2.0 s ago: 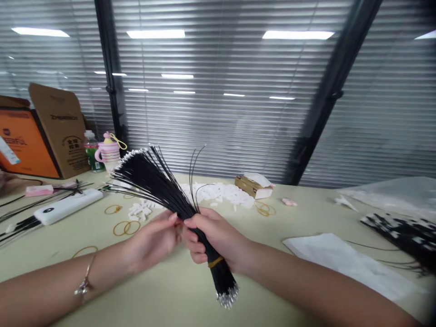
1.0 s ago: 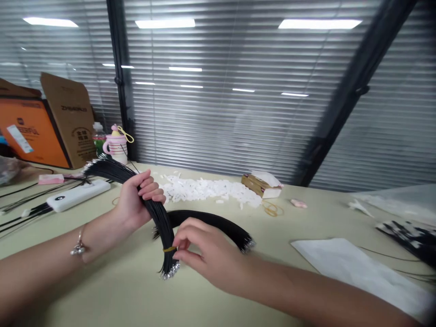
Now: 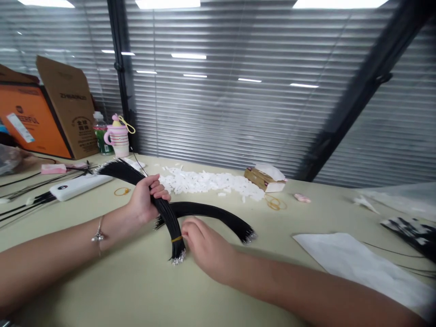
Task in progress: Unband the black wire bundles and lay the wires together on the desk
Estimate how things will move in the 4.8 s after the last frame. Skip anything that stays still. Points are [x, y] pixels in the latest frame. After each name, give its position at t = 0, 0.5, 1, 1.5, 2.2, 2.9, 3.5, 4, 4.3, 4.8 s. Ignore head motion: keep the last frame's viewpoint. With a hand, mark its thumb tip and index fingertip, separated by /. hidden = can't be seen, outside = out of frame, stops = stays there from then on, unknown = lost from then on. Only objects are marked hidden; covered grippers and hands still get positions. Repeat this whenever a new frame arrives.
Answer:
black wire bundle: [157, 195] [156, 196] [156, 196] [156, 197] [157, 191] [139, 173] [123, 157] [152, 153] [181, 154] [203, 193]
yellow rubber band: [177, 239] [174, 239] [175, 241] [174, 243] [183, 244] [202, 274] [271, 192] [276, 202] stops
right hand: [183, 237]/[181, 238] [182, 238]/[181, 239] [181, 241]/[182, 240] [184, 242]/[179, 243] [199, 251]/[200, 250] [212, 256]/[215, 259] [270, 185]/[272, 185] [257, 183]/[255, 181] [207, 204]/[204, 178] [225, 213]/[228, 216]

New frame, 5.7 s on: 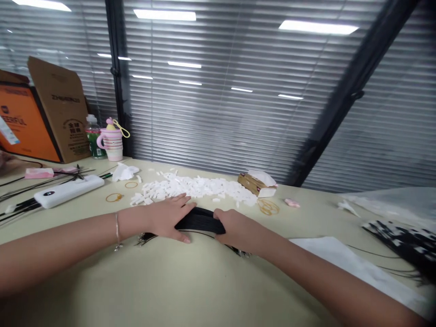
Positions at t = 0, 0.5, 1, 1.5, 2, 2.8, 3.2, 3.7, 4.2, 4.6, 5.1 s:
black wire bundle: [198, 217] [194, 220] [196, 216] [197, 216] [196, 217] [191, 211] [196, 212] stops
left hand: [190, 245]/[196, 207] [190, 237]/[196, 207] [192, 226]/[196, 210] [193, 223]/[196, 212] [198, 238]/[198, 209] [188, 227]/[187, 202] [154, 186]/[167, 189] [156, 198]/[159, 194] unknown
right hand: [213, 234]/[215, 227] [198, 239]/[196, 212] [199, 228]/[196, 214] [198, 226]/[196, 214] [198, 230]/[195, 212] [199, 229]/[198, 208] [225, 202]/[221, 195] [229, 207]/[223, 208] [221, 220]/[215, 212] [223, 221]/[215, 211] [228, 215]/[222, 211]

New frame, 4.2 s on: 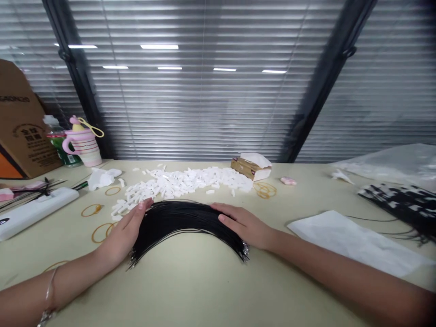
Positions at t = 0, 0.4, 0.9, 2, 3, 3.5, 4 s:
small white plastic connector: hidden hidden hidden hidden hidden [229, 192] [215, 201]
right hand: [216, 217]/[209, 208] [218, 219]/[209, 207] [223, 212]/[217, 206] [215, 231]/[215, 205] [215, 227]/[214, 209] [226, 193]/[227, 190] [215, 197]/[212, 200]

